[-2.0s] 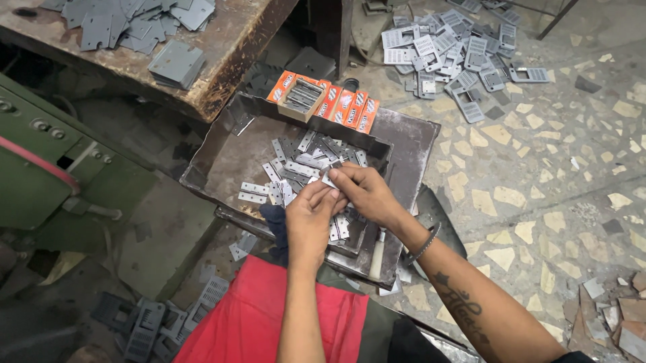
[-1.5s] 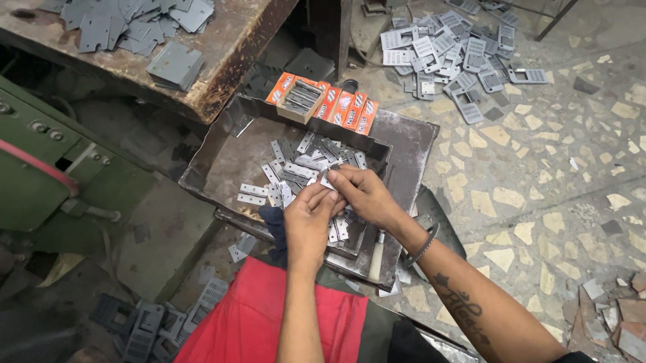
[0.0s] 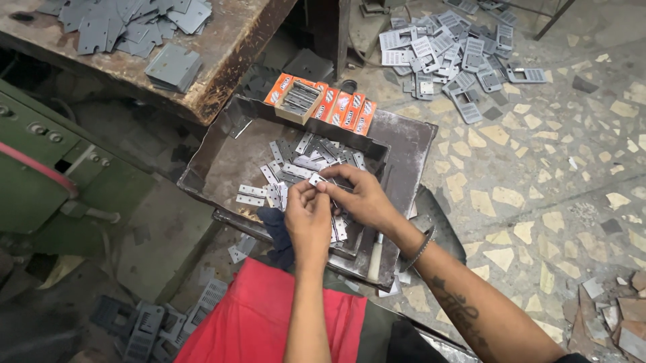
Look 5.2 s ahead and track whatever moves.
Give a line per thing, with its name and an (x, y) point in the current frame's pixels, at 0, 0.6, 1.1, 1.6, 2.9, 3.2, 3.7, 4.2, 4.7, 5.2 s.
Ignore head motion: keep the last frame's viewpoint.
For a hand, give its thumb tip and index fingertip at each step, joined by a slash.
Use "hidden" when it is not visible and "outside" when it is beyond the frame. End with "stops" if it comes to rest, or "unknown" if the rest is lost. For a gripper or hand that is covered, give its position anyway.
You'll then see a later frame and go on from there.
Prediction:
small open brown cardboard box: (298, 103) (298, 103) (298, 103) (298, 103) (284, 106) (280, 105) (283, 104) (280, 108) (286, 109) (288, 179)
bunch of silver metal hinges: (300, 99) (300, 99) (300, 99) (300, 99) hidden hidden hidden hidden hidden (290, 200)
left hand: (323, 188)/(316, 182) (327, 192)/(311, 179) (329, 199)/(311, 181) (324, 195)/(310, 180) (317, 198)/(307, 184) (318, 196)/(308, 183) (321, 196)/(312, 182) (319, 196)/(310, 182) (320, 197)/(311, 184) (269, 189)/(299, 173)
right hand: (323, 186)/(321, 177) (324, 188)/(326, 183) (320, 190)/(317, 198) (324, 180)/(327, 189) (275, 120)/(295, 101) (277, 120)/(289, 99) (279, 127)/(297, 90) (282, 124)/(291, 89) (295, 119)/(295, 100) (294, 214)/(290, 189)

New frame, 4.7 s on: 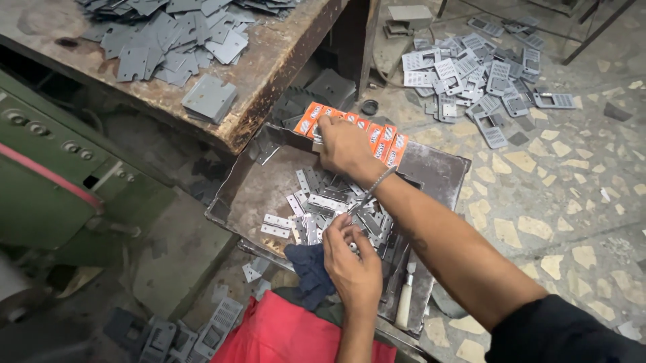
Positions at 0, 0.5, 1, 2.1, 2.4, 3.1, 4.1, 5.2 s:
small open brown cardboard box: (320, 137) (325, 213) (327, 226) (265, 218) (217, 261) hidden hidden hidden
bunch of silver metal hinges: hidden (327, 234) (331, 231) (383, 214) (380, 214) (357, 207) (342, 217) (358, 232)
left hand: (355, 230)/(345, 216) (303, 220)/(332, 203) (296, 219)/(314, 197) (235, 218)/(245, 203) (190, 260)/(198, 251) (371, 205)/(360, 190) (363, 222)/(333, 195) (356, 213)/(361, 202)
right hand: (327, 146)/(327, 126) (329, 247)/(327, 222) (337, 242)/(330, 201) (409, 200)/(386, 185) (410, 202)/(382, 187) (382, 192)/(349, 200) (378, 204)/(349, 212) (370, 190)/(362, 181)

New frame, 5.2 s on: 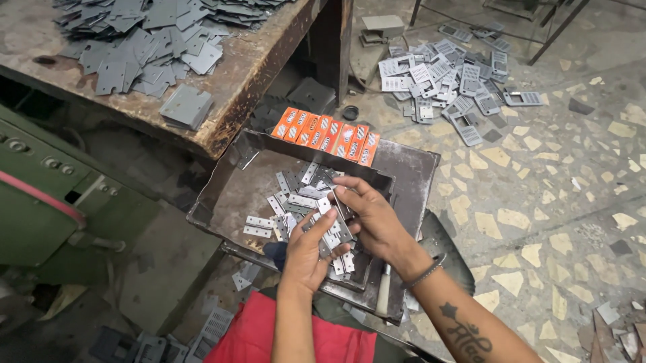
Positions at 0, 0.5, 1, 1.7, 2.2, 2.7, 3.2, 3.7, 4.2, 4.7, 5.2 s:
bunch of silver metal hinges: (332, 230) (332, 220) (333, 218) (323, 219) (326, 220) (330, 223) (329, 224) (321, 224) (312, 220) stops
left hand: (328, 212)/(334, 202) (342, 211)/(341, 202) (343, 213)/(334, 201) (325, 212)/(324, 199) (335, 211)/(329, 202) (348, 219)/(341, 206) (346, 220)/(339, 208) (331, 211)/(326, 203) (321, 212)/(311, 199) (318, 210)/(307, 199) (316, 211)/(304, 200)
right hand: (341, 189)/(335, 181) (341, 197)/(340, 189) (343, 195)/(339, 191) (358, 184)/(349, 174) (347, 199)/(336, 202) (344, 201)/(338, 200) (342, 204)/(338, 203) (360, 186)/(350, 188) (343, 201)/(331, 204) (338, 213)/(329, 215) (339, 215)/(330, 215)

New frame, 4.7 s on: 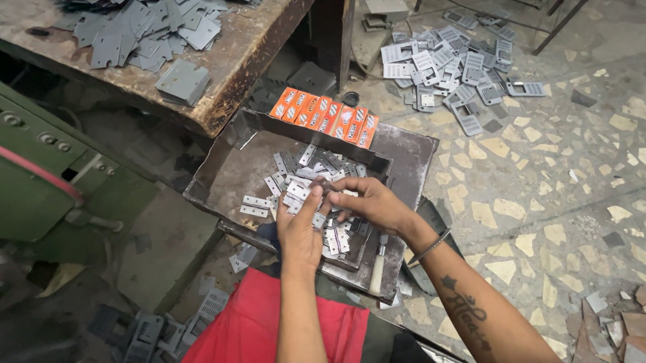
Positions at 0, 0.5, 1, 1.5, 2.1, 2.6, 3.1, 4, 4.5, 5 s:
left hand: (315, 191)/(304, 180) (313, 192)/(301, 181) (311, 192)/(302, 183) (317, 192)/(304, 183) (317, 190)/(307, 180) (321, 187)/(309, 177) (319, 189)/(311, 180) (282, 188)/(276, 175) (274, 194)/(284, 188) (276, 187)/(285, 186)
right hand: (335, 194)/(326, 197) (336, 197)/(327, 197) (338, 199)/(328, 198) (336, 203)/(332, 205) (335, 210)/(335, 213) (337, 206)/(337, 208) (338, 207)/(334, 205) (347, 244)/(324, 241) (338, 239)/(323, 226) (335, 195)/(335, 182)

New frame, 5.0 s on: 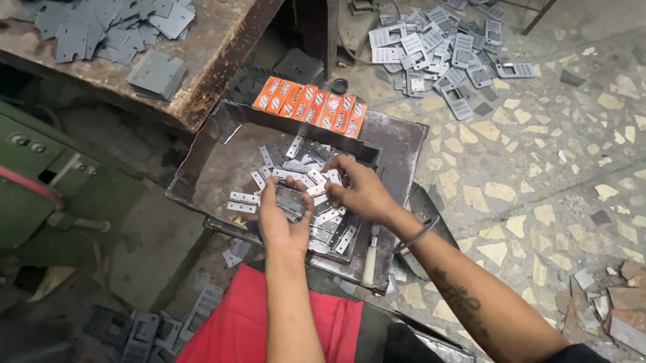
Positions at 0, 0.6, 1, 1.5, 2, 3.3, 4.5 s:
bunch of silver metal hinges: (290, 202) (295, 193) (297, 187) (296, 188) (305, 189) (313, 189) (315, 191)
single silver three-hole hinge: (335, 178) (340, 178) (321, 176) (328, 180) (331, 181) hidden hidden
left hand: (266, 180)/(275, 179) (297, 193)/(278, 171) (299, 180)/(281, 170) (300, 180)/(284, 172) (315, 183)/(305, 173) (320, 183)/(307, 174) (331, 186)/(320, 176)
right hand: (327, 187)/(326, 173) (340, 164)/(331, 153) (324, 181)/(319, 168) (332, 181)/(319, 159) (332, 170)/(319, 174) (346, 159)/(336, 145) (336, 171)/(325, 168)

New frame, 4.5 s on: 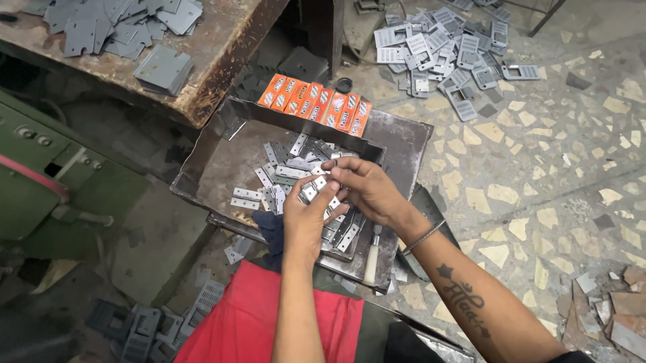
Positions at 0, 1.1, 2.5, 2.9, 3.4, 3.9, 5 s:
left hand: (335, 186)/(324, 176) (322, 184)/(321, 174) (323, 184)/(315, 176) (322, 184)/(316, 177) (335, 188)/(330, 178) (336, 185)/(331, 175) (336, 195)/(333, 178)

